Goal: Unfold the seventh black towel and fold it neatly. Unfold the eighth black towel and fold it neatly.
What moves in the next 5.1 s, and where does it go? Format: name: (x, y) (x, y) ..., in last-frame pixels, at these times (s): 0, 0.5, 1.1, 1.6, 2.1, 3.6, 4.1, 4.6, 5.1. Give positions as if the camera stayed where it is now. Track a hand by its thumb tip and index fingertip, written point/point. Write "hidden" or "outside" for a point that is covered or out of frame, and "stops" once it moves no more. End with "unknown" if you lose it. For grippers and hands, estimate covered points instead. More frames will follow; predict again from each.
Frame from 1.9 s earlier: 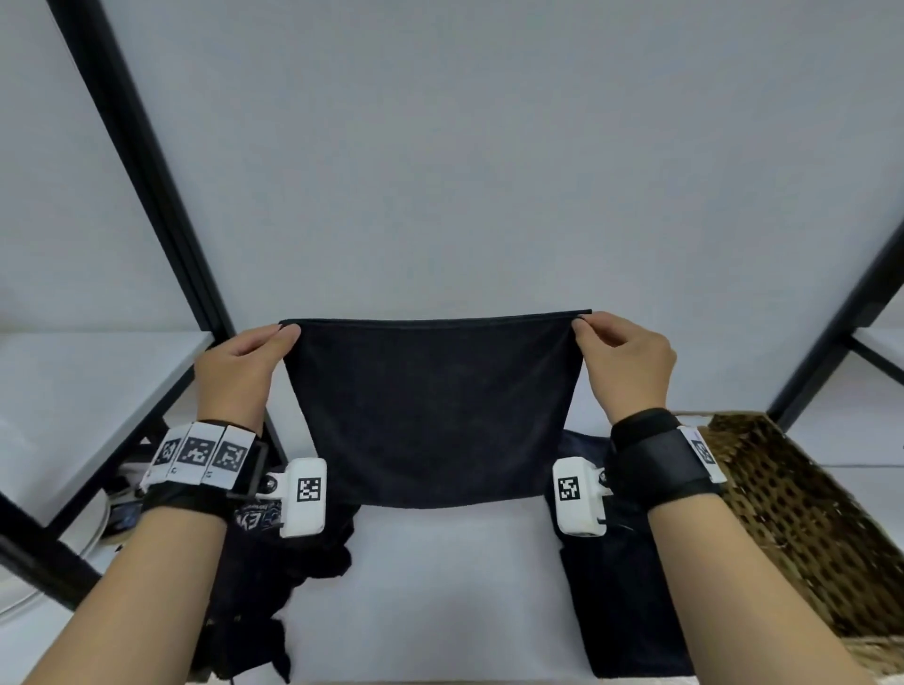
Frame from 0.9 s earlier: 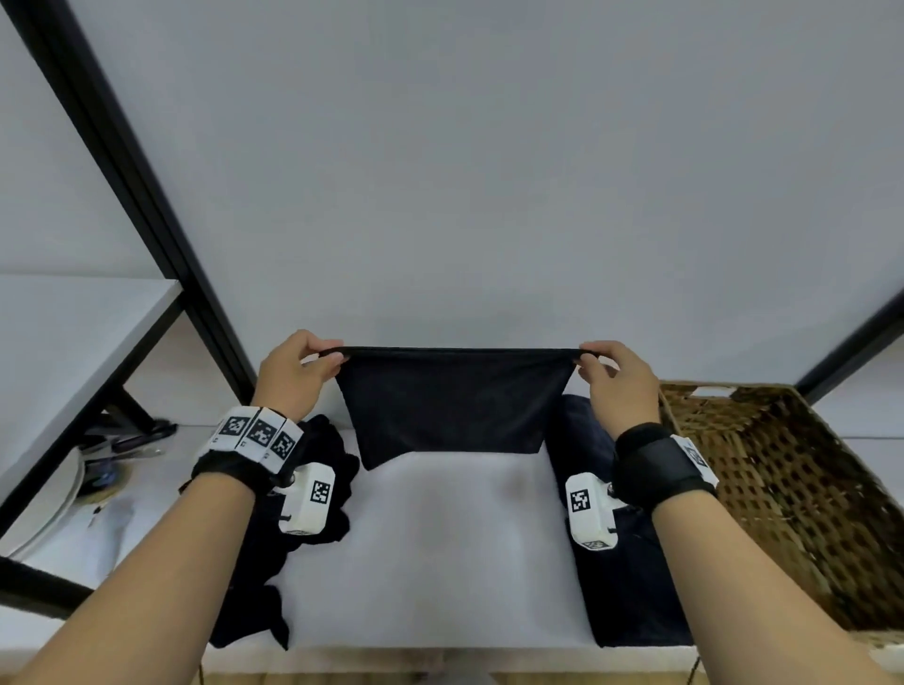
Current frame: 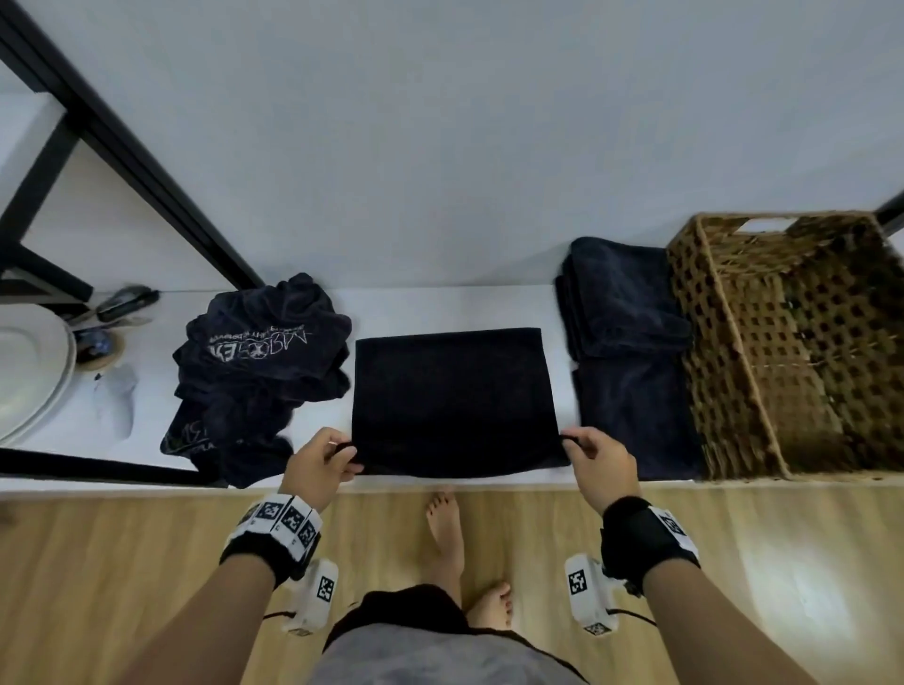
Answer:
black towel: (453, 404) (442, 371) (436, 347) (440, 350) (448, 373) (465, 405) (473, 406) (600, 401) (670, 403)
left hand: (346, 451)/(347, 453) (355, 378)/(352, 384) (365, 331)/(357, 333) (430, 404)/(432, 354) (400, 405)/(379, 363) (418, 417)/(403, 409) (437, 422)/(422, 425) (560, 405)/(540, 391) (629, 409)/(605, 390)
right hand: (566, 444)/(559, 438) (545, 366)/(541, 369) (530, 322)/(542, 315) (456, 398)/(458, 348) (513, 411)/(534, 356) (485, 406)/(479, 397) (473, 415)/(488, 408) (602, 395)/(625, 382) (680, 421)/(685, 385)

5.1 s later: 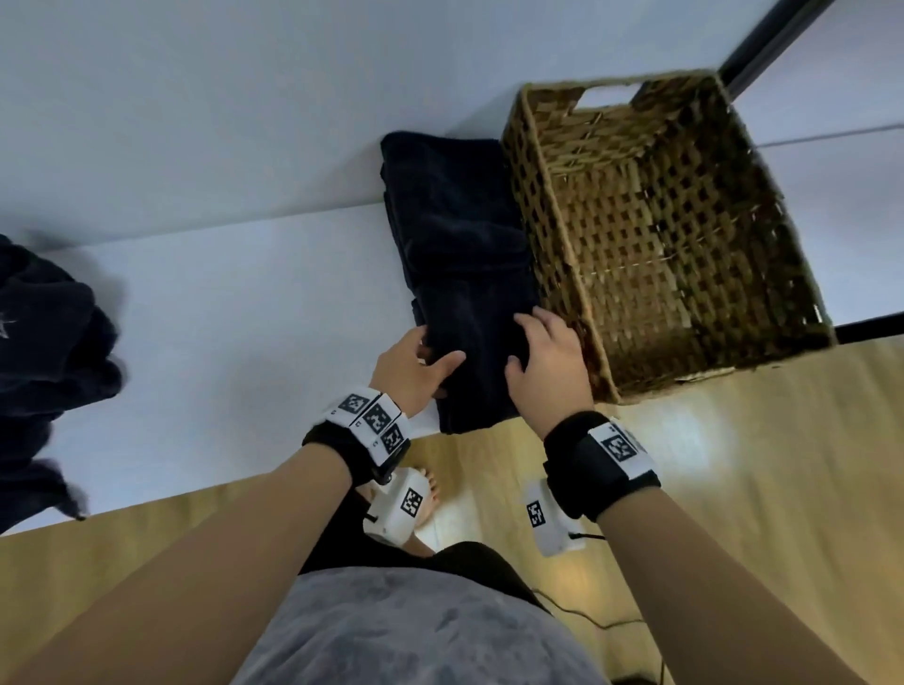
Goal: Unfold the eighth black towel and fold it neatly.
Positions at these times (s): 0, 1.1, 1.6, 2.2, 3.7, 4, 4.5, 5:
black towel with white logo: (45, 332) (10, 340) outside outside outside outside (35, 336) (177, 425)
left hand: (461, 349)/(441, 329) outside outside unknown
right hand: (516, 355)/(521, 310) (68, 363)/(55, 363) outside unknown

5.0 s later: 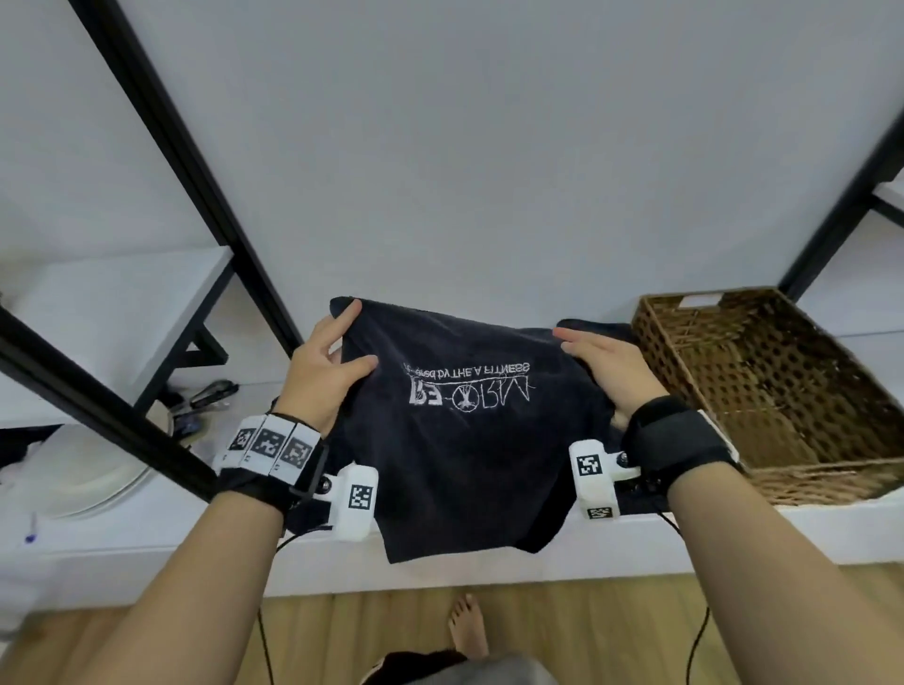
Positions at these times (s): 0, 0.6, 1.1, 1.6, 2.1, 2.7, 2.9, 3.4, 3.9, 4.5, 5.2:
black towel with white logo: (466, 438) (472, 477) (471, 463) (465, 453) (464, 451) (463, 447) (463, 443) (468, 446) (468, 446) (468, 454) (468, 454)
left hand: (375, 362)/(363, 304) (401, 454)/(412, 422) (410, 418)/(406, 398) (410, 400)/(407, 383) (425, 418)/(421, 400) (429, 438)/(418, 402) (418, 435)/(409, 430) (404, 525)/(389, 526) (390, 497)/(388, 503) (387, 472)/(380, 477) (386, 509)/(383, 512)
right hand: (560, 350)/(550, 333) (535, 437)/(522, 420) (531, 415)/(523, 400) (502, 409)/(504, 388) (487, 444)/(499, 414) (508, 435)/(511, 419) (539, 491)/(545, 485) (537, 528)/(540, 531) (554, 488)/(551, 496) (554, 480)/(550, 475) (559, 492)/(565, 479)

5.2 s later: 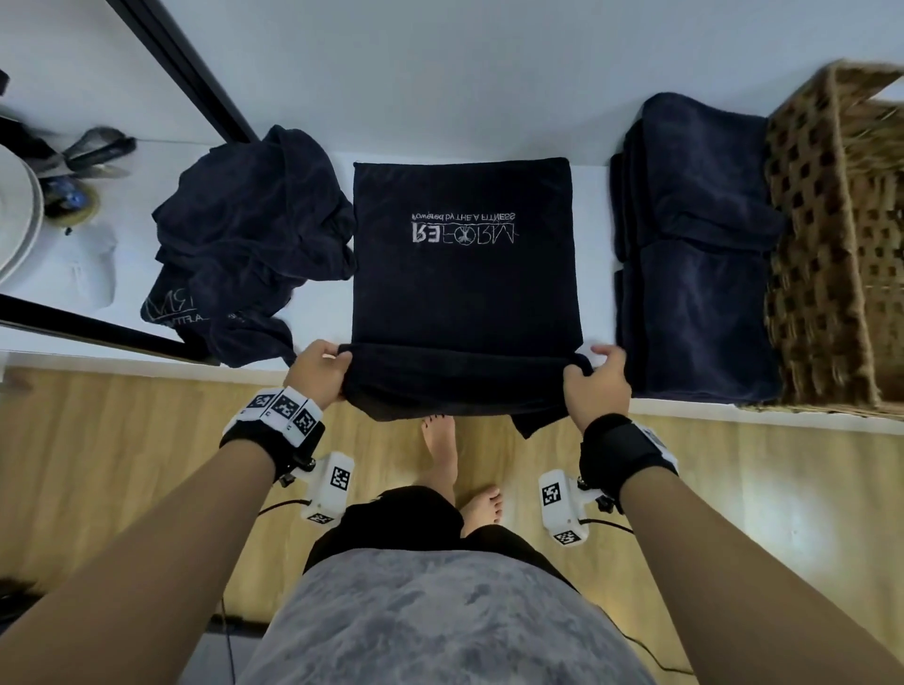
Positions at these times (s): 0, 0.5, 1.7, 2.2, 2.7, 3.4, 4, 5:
black towel with white logo: (465, 294) (458, 275) (460, 274) (463, 295) (465, 272) (463, 233) (463, 253) (464, 197)
left hand: (347, 355)/(344, 356) (331, 237)/(327, 238) (338, 380)/(334, 382) (368, 390)/(347, 394) (334, 346)/(331, 339) (341, 167)/(343, 162) (373, 171)/(363, 170) (328, 123)/(319, 109)
right hand: (579, 367)/(590, 350) (593, 266)/(568, 258) (562, 410)/(572, 403) (542, 404)/(547, 410) (572, 338)/(565, 343) (586, 159)/(577, 183) (550, 168)/(558, 171) (626, 117)/(628, 114)

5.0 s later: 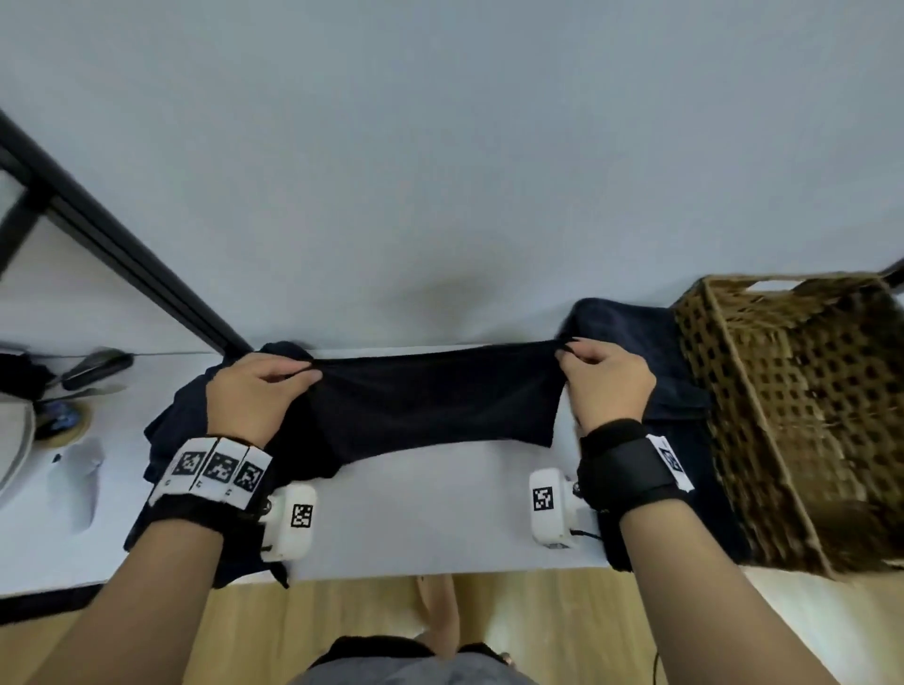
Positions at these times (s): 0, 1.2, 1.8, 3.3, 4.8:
black towel with white logo: (438, 400) (449, 411) (447, 356) (449, 456) (456, 445)
left hand: (318, 369)/(311, 362) (249, 340)/(233, 348) (286, 350)/(282, 351) (430, 432)/(434, 401) (389, 423)/(382, 418)
right hand: (561, 347)/(563, 343) (670, 330)/(679, 332) (613, 345)/(613, 335) (467, 426)/(466, 396) (518, 412)/(522, 409)

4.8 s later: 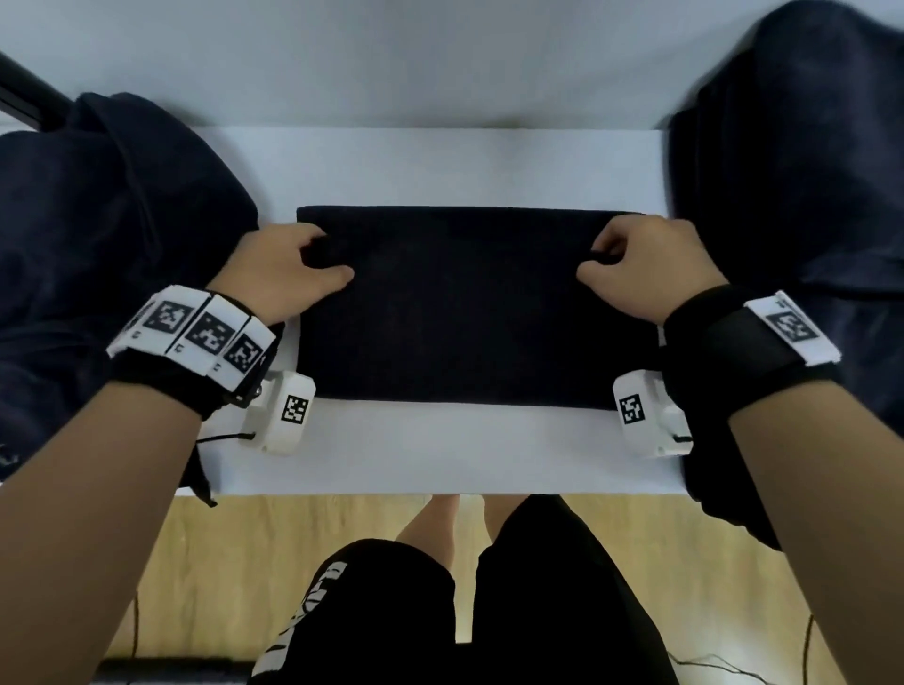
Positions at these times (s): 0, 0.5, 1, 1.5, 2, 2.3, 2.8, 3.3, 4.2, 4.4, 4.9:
black towel with white logo: (469, 306) (467, 283) (468, 283) (468, 273) (463, 271) (462, 271) (452, 265) (454, 297) (435, 344) (438, 343) (473, 370)
left hand: (356, 270)/(344, 261) (329, 244)/(338, 235) (318, 241)/(317, 244) (304, 231)/(301, 248) (305, 229)/(305, 240) (300, 226)/(298, 243) (327, 242)/(279, 198) (354, 311)/(336, 301) (385, 344)/(379, 321) (385, 338)/(342, 311) (433, 346)/(407, 338)
right hand: (583, 260)/(590, 256) (572, 248)/(583, 241) (590, 209)/(616, 169) (629, 168)/(636, 136) (618, 182)/(632, 166) (627, 176)/(628, 179) (575, 212)/(597, 159) (510, 303)/(584, 220) (485, 313)/(478, 304) (491, 318)/(523, 297) (493, 360)/(503, 350)

